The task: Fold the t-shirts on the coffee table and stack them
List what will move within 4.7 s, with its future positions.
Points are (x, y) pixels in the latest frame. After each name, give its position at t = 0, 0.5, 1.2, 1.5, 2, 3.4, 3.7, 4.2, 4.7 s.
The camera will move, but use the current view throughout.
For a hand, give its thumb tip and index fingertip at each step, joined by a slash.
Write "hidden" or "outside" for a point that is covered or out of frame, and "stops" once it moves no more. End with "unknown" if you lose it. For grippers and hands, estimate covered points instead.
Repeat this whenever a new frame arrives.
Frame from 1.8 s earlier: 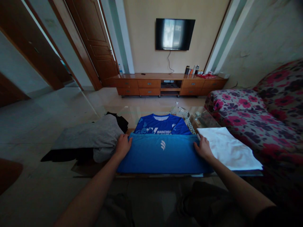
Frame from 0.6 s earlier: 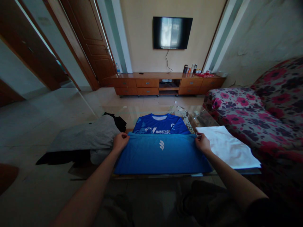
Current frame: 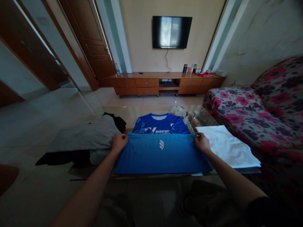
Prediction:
left hand: (127, 137)/(128, 138) (131, 137)/(130, 132) (139, 142)/(136, 133) (138, 143)/(136, 133) (138, 143)/(135, 134) (140, 131)/(138, 126) (138, 124)/(135, 120) (139, 119)/(138, 115) (142, 117)/(142, 118)
right hand: (197, 138)/(196, 134) (195, 137)/(196, 131) (187, 141)/(190, 132) (187, 141)/(191, 132) (187, 141)/(191, 132) (182, 127)/(184, 123) (179, 121)/(182, 118) (177, 117)/(179, 114) (176, 121)/(175, 118)

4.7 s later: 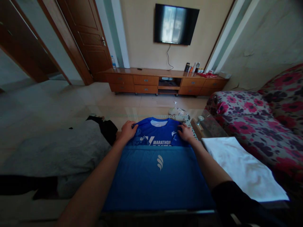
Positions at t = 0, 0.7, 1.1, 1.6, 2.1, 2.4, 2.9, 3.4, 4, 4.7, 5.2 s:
blue marathon t-shirt: (159, 165) (162, 186) (161, 186) (161, 190) (161, 187) (161, 188) (161, 182) (161, 183) (160, 186) (161, 186) (161, 182)
left hand: (137, 125)/(137, 125) (112, 171)/(117, 166) unknown
right hand: (179, 130)/(179, 126) (207, 171)/(200, 165) (199, 207)/(183, 197) (190, 203)/(186, 201) (194, 216)/(188, 212) (195, 218)/(191, 216) (205, 178)/(209, 185) (207, 181)/(213, 191) (195, 176)/(194, 172) (176, 187)/(175, 164) (156, 163)/(159, 149)

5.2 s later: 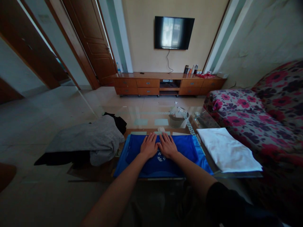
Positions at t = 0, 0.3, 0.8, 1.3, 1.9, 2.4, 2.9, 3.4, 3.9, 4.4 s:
blue marathon t-shirt: (162, 158) (162, 156) (162, 156) (162, 156) (162, 156) (162, 157) (161, 156) (162, 157) (162, 157) (169, 158)
left hand: (157, 144)/(157, 135) (155, 143)/(150, 133) (143, 143)/(138, 134) (154, 151)/(154, 139) (156, 153)/(156, 141) (140, 144)/(137, 136) (137, 146)/(135, 138) (130, 145)/(124, 143) (129, 149)/(127, 149) (142, 145)/(140, 143)
right hand: (158, 144)/(160, 135) (163, 145)/(166, 135) (181, 143)/(184, 134) (173, 149)/(173, 138) (168, 157)/(168, 142) (184, 144)/(187, 135) unknown

